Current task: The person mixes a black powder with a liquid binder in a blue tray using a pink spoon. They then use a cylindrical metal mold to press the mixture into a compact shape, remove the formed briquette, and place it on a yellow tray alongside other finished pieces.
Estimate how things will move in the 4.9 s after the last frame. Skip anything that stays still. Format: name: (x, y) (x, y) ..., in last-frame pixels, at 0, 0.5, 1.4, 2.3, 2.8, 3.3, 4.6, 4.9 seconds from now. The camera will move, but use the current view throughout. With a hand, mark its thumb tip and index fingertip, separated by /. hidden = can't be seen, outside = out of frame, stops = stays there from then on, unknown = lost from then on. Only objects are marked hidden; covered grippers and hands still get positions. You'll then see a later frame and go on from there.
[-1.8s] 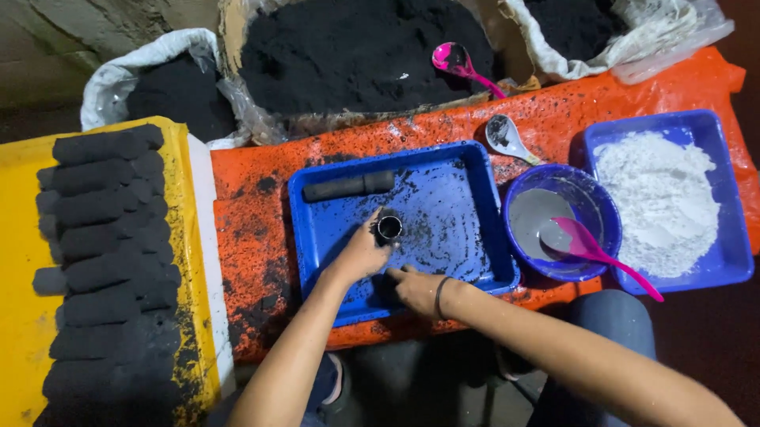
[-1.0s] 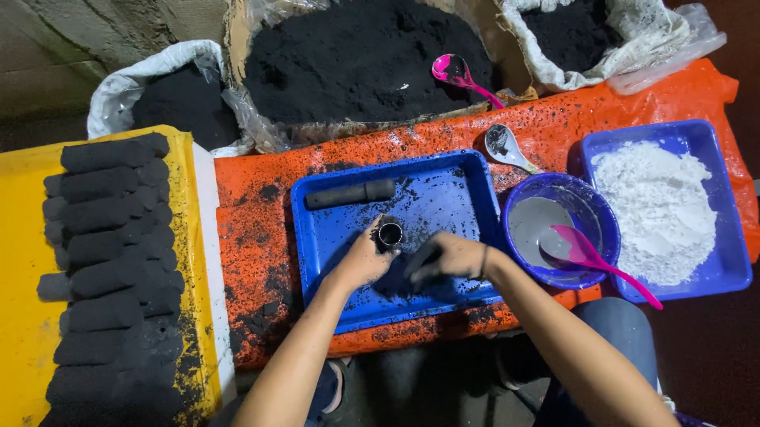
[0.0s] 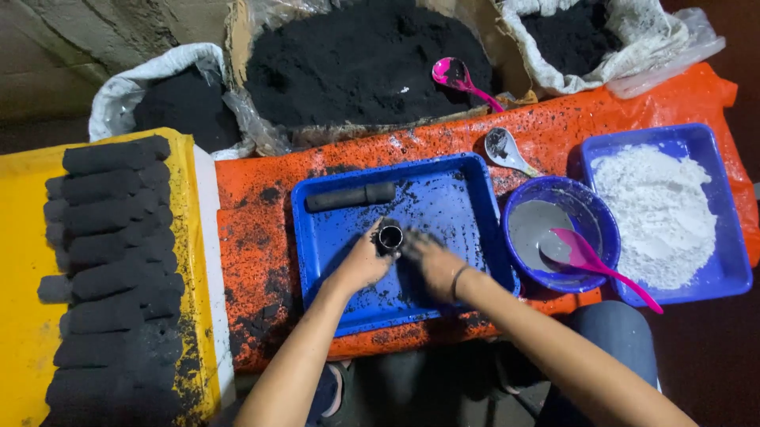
black plunger rod: (351, 197) (351, 197) (351, 197) (351, 197) (351, 197) (358, 200) (389, 219) (374, 211)
left hand: (395, 261)/(395, 224) (389, 258)/(395, 226) (392, 256)/(393, 223) (386, 263)/(395, 222) (394, 258)/(393, 222) (395, 253)/(391, 224) (383, 258)/(401, 227) (391, 255)/(403, 244)
right hand: (437, 264)/(420, 257) (463, 282)/(452, 266) (426, 305)/(424, 310) (401, 231)/(400, 226) (401, 197)/(398, 188) (392, 212)/(391, 182) (400, 245)/(401, 226) (362, 233)/(388, 230)

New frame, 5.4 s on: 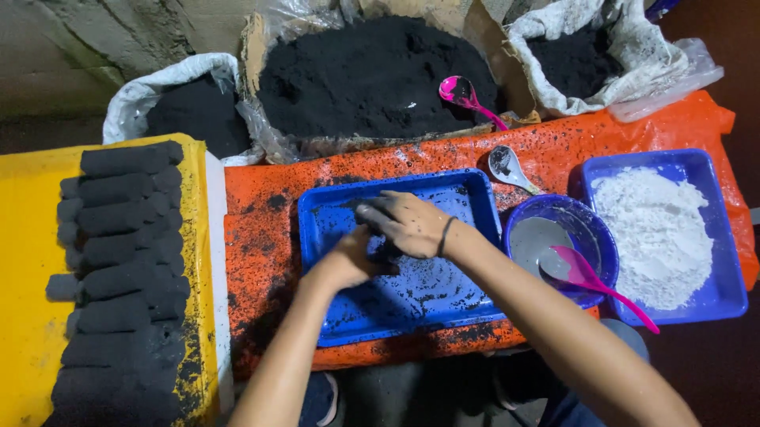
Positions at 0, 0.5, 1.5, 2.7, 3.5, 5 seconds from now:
black plunger rod: (381, 237) (412, 219) (395, 229) (390, 244) stops
left hand: (402, 274)/(389, 232) (415, 219)/(429, 210) (430, 210)/(427, 236) (423, 208)/(434, 234) (419, 207)/(428, 237) (416, 201)/(428, 230)
right hand: (358, 206)/(361, 211) (421, 203)/(404, 195) (377, 242)/(374, 240) (374, 254)/(377, 259) (374, 247)/(398, 262) (366, 253)/(375, 259)

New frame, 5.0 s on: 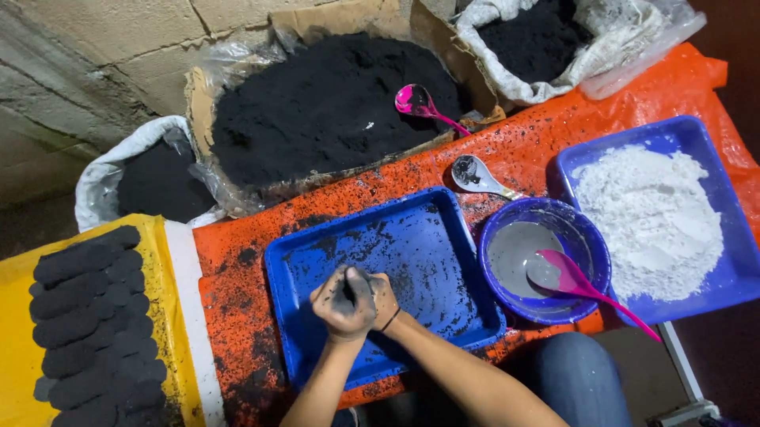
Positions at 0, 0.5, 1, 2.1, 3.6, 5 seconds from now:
cylindrical metal mold: hidden hidden (361, 295) (354, 282) (367, 289) (329, 285)
black plunger rod: (349, 291) (345, 287) (347, 289) (398, 344) (402, 330) (401, 310)
left hand: (348, 266)/(369, 290) (361, 273)/(364, 302) (325, 262)/(352, 258) (347, 255)/(351, 260) (359, 259)/(362, 264) (307, 260)/(318, 270)
right hand: (340, 298)/(352, 301) (343, 301)/(356, 305) (350, 313)/(357, 285) (405, 377)/(369, 296) (389, 331)/(389, 288) (460, 346)/(428, 311)

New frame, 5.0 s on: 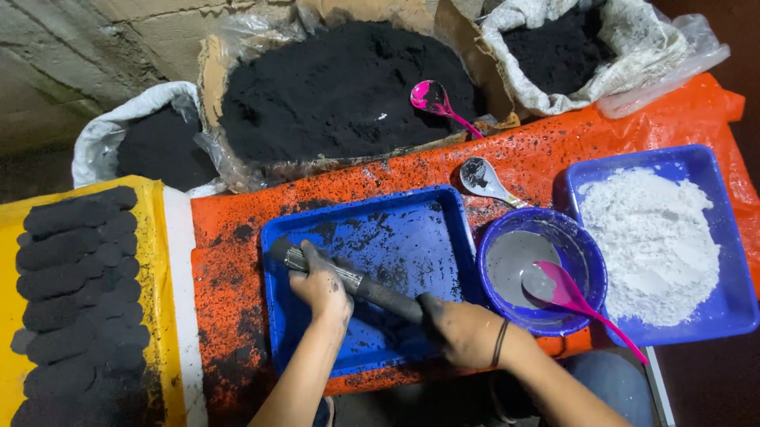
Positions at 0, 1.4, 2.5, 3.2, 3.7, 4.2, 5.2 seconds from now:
cylindrical metal mold: (323, 270) (391, 316) (391, 304) (394, 299) (395, 294) (395, 289) (378, 289)
black plunger rod: (394, 302) (414, 248) stops
left hand: (304, 243)/(313, 255) (397, 281)/(400, 280) (410, 286)/(404, 295) (414, 291)/(406, 301) (414, 294)/(403, 285) (409, 301)/(394, 270) (386, 302)/(380, 278)
right hand: (449, 344)/(420, 306) (441, 283)/(434, 247) (403, 269)/(397, 256) (405, 271)/(402, 253) (423, 255)/(409, 251) (427, 253)/(413, 261) (387, 292)/(385, 276)

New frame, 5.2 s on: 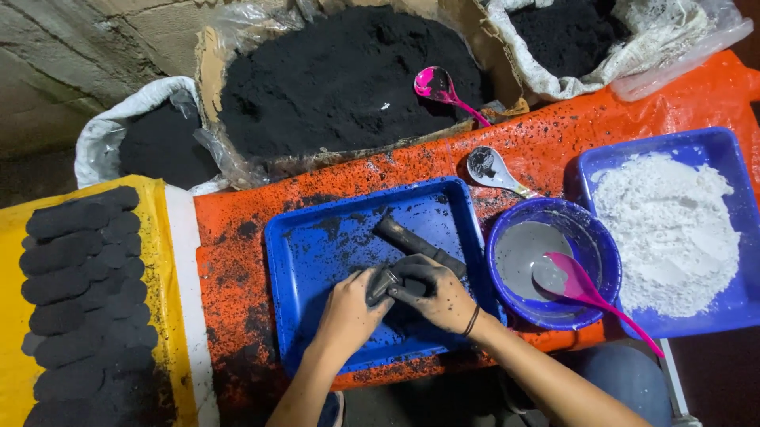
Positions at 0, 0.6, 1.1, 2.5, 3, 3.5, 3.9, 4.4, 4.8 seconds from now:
cylindrical metal mold: (382, 286) (359, 286) (356, 269) (304, 259) stops
left hand: (390, 299)/(384, 274) (355, 306)/(357, 276) (352, 291)/(351, 259) (380, 281)/(384, 263) (371, 280)/(383, 267) (379, 289)/(385, 277) (387, 295)/(391, 269) (392, 280)/(385, 277) (378, 281)/(384, 270)
right hand: (391, 289)/(389, 273) (408, 294)/(410, 296) (427, 302)/(422, 272) (416, 282)/(417, 273) (413, 274)/(415, 262) (400, 290)/(395, 290) (405, 275)/(403, 271) (412, 292)/(414, 277) (419, 285)/(425, 281)

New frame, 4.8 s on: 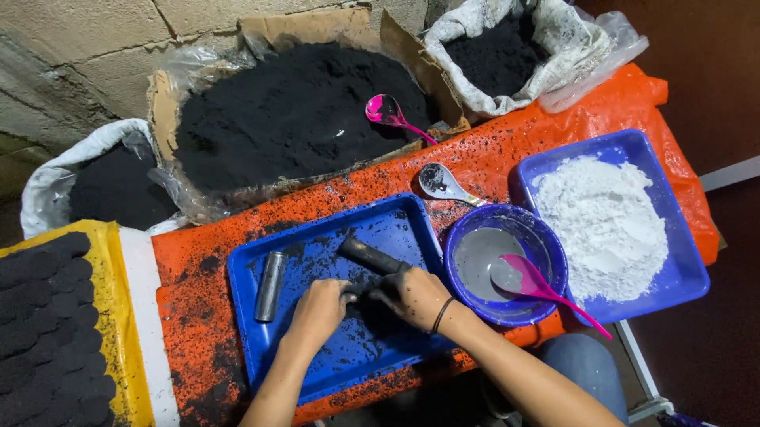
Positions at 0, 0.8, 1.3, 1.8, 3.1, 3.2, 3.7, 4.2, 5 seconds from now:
black plunger rod: (381, 262) (381, 262) (381, 262) (381, 262) (381, 262) (381, 262) (381, 262) (381, 262) (362, 271)
pink spoon coated in black powder: (394, 115) (394, 115) (394, 115) (393, 114) (395, 115) (397, 104) (394, 93) (393, 117) (397, 119)
left hand: (344, 299)/(349, 288) (343, 294)/(348, 285) (353, 292)/(356, 285) (359, 280)/(353, 270) (361, 280)/(353, 275) (361, 278)/(353, 268) (364, 277)/(355, 271) (350, 269)/(351, 261) (361, 300)/(361, 289)
right hand: (384, 298)/(390, 294) (379, 291)/(383, 282) (379, 248)/(378, 235) (416, 134)/(415, 127) (414, 120)/(427, 119) (424, 114)/(429, 122) (416, 108)/(430, 113) (413, 132)/(425, 121) (417, 274)/(420, 265)

